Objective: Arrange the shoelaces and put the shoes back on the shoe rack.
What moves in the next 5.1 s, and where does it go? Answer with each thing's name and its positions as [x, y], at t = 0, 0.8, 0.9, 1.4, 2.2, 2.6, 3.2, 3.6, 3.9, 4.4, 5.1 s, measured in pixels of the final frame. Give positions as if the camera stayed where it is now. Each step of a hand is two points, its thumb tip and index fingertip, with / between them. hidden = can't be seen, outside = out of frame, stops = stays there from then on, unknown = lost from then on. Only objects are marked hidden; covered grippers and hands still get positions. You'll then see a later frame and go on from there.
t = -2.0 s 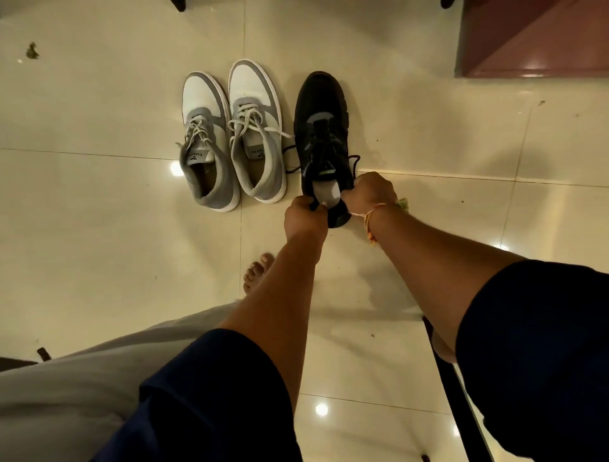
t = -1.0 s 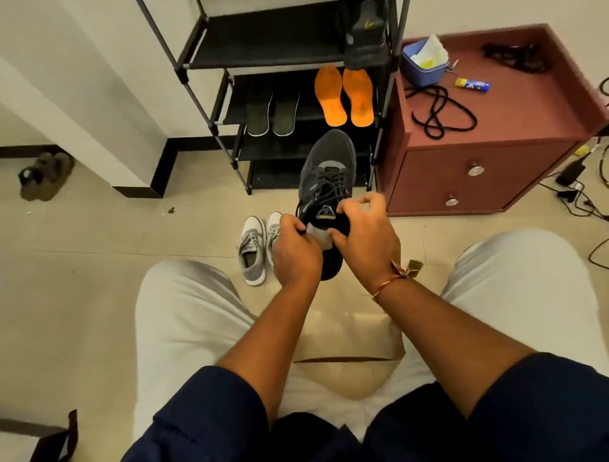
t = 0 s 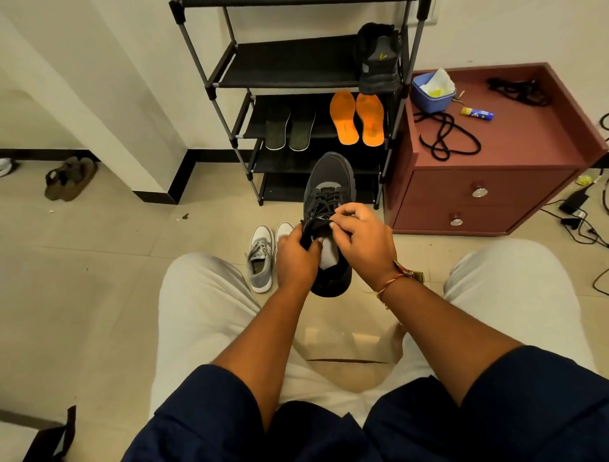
black sneaker: [328, 221] [319, 217] [318, 220] [323, 214] [331, 230] [327, 246] [329, 260] [332, 259] [331, 253] [322, 241] [307, 253]
left hand: [319, 237]/[313, 226] [301, 227]/[296, 209] [297, 231]/[294, 211] [298, 230]/[296, 210] [317, 230]/[314, 216] [301, 216]/[306, 220] [326, 219]/[333, 214] [335, 235]/[328, 215] [326, 243]/[318, 221] [309, 249]/[300, 212] [292, 251]/[278, 233]
right hand: [335, 223]/[332, 219] [343, 216]/[349, 207] [347, 211]/[356, 200] [354, 188]/[367, 174] [344, 226]/[333, 213] [340, 237]/[327, 227] [337, 237]/[328, 196] [338, 232]/[330, 222] [337, 231]/[330, 219] [334, 222]/[333, 214] [346, 215]/[344, 206]

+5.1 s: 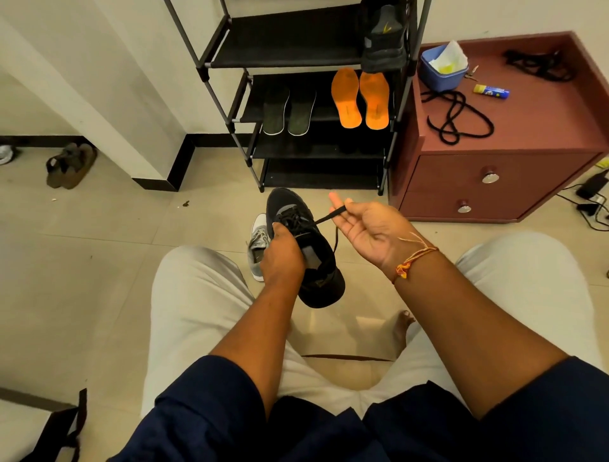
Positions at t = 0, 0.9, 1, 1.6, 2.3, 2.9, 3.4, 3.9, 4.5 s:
black sneaker: [304, 246] [317, 227] [316, 228] [320, 227] [308, 229] [311, 228] [309, 226] [314, 222] [305, 168]
left hand: [288, 244]/[274, 225] [301, 232]/[297, 205] [297, 230]/[292, 203] [302, 229]/[295, 201] [293, 227]/[285, 205] [292, 226]/[284, 202] [293, 227]/[286, 200] [295, 223]/[286, 197] [290, 189]/[273, 173]
right hand: [343, 208]/[341, 199] [327, 248]/[315, 246] [328, 248]/[310, 247] [338, 217]/[334, 216] [325, 245]/[321, 246] [327, 232]/[340, 224] [326, 244]/[319, 240] [319, 237]/[351, 231] [320, 221]/[330, 208]

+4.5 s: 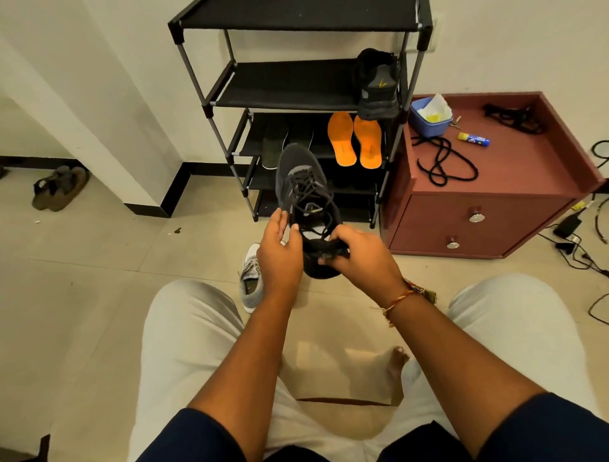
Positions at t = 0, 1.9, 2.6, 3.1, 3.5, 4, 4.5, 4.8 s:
black sneaker: [308, 208] [329, 105] stops
white and grey sneaker: [277, 255] [277, 255] [284, 259] [294, 244] [303, 230] [317, 210] [296, 199] [288, 206]
left hand: [292, 227]/[275, 210] [309, 214]/[304, 216] [283, 280]/[273, 277] unknown
right hand: [321, 259]/[331, 246] [301, 196]/[315, 186] [309, 255]/[317, 258] [306, 251]/[311, 256] [310, 248]/[317, 255] [326, 215]/[330, 217] [308, 200]/[310, 189] [309, 187]/[307, 186]

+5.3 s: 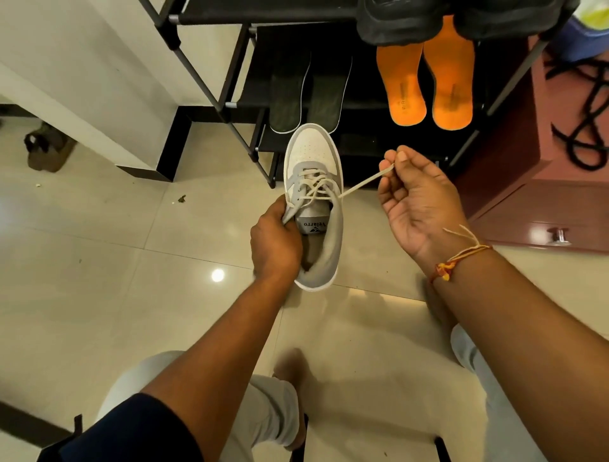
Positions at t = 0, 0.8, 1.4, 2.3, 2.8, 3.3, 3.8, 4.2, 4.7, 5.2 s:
white and grey sneaker: [313, 206] [334, 205] [326, 221] [330, 213] [317, 211] [321, 212] [316, 215] [323, 220] [350, 235] [326, 255]
left hand: [282, 210]/[294, 203] [293, 177]/[293, 186] [257, 162]/[262, 166] [338, 227]/[323, 184] [323, 223]/[311, 177] [309, 203]/[312, 183] [287, 206]/[297, 183] [301, 221]/[306, 189] [330, 252]/[351, 216] [316, 237]/[319, 206]
right hand: [396, 157]/[395, 148] [367, 204]/[359, 181] [353, 217]/[360, 179] [344, 217]/[351, 217] [338, 201]/[345, 203] [326, 206]/[327, 203] [338, 210]/[341, 214] [359, 189]/[352, 191] [348, 204]/[348, 211] [368, 176]/[357, 170]

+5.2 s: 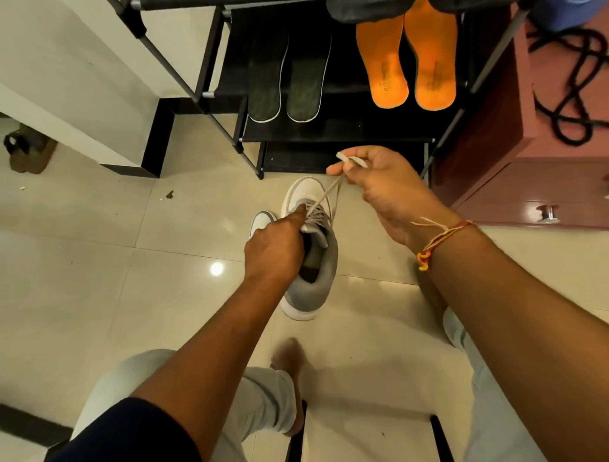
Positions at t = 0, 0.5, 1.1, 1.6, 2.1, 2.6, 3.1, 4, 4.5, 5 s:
white and grey sneaker: [311, 246] [311, 225] [296, 217] [271, 183] [143, 46] outside outside hidden hidden outside
white and grey sneaker: [262, 224] [262, 224] [262, 224] [262, 224] [262, 224] [262, 224] [262, 224] [250, 252] [258, 261] [228, 184]
left hand: [299, 228]/[301, 197] [302, 205]/[303, 186] [270, 201]/[270, 180] [242, 164]/[244, 158] [145, 155]/[195, 154] [163, 151]/[212, 152] [168, 158]/[213, 164] [216, 217]/[209, 213] [229, 222]/[221, 216] [250, 201]/[247, 188]
right hand: [346, 164]/[335, 157] [318, 248]/[314, 247] [307, 219]/[309, 215] [280, 252]/[298, 226] [153, 160]/[215, 132] outside outside [257, 302]/[259, 283] [271, 287]/[275, 284] [272, 265]/[273, 261]

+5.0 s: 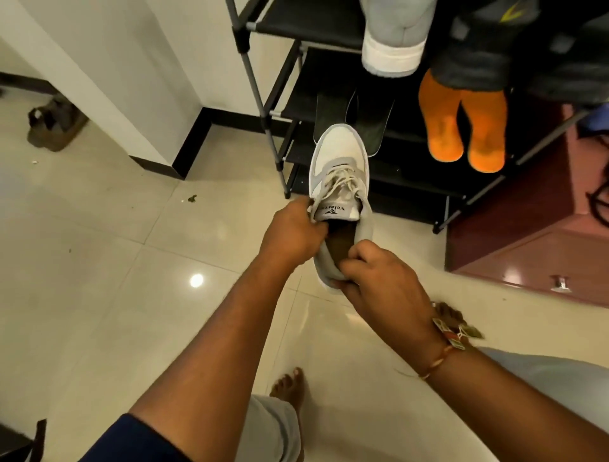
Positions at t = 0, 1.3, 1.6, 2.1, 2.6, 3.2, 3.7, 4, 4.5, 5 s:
white and grey sneaker: [340, 204] [335, 191] [327, 193] [319, 210] [339, 204] [345, 217] [342, 224] [342, 221] [340, 208] [341, 210]
left hand: [326, 222]/[321, 208] [295, 200]/[298, 175] [288, 199]/[290, 178] [284, 210]/[294, 191] [305, 204]/[314, 190] [332, 185]/[333, 186] [314, 172]/[316, 170] [337, 188]/[324, 181] [349, 226]/[324, 178] [353, 235]/[328, 181]
right hand: [339, 287]/[340, 283] [353, 193]/[355, 193] [372, 180]/[368, 174] [427, 151]/[423, 143] [335, 216]/[362, 181] [366, 216]/[367, 182] [360, 222]/[361, 186] [359, 217]/[365, 189] [355, 218]/[358, 199] [355, 206]/[348, 195]

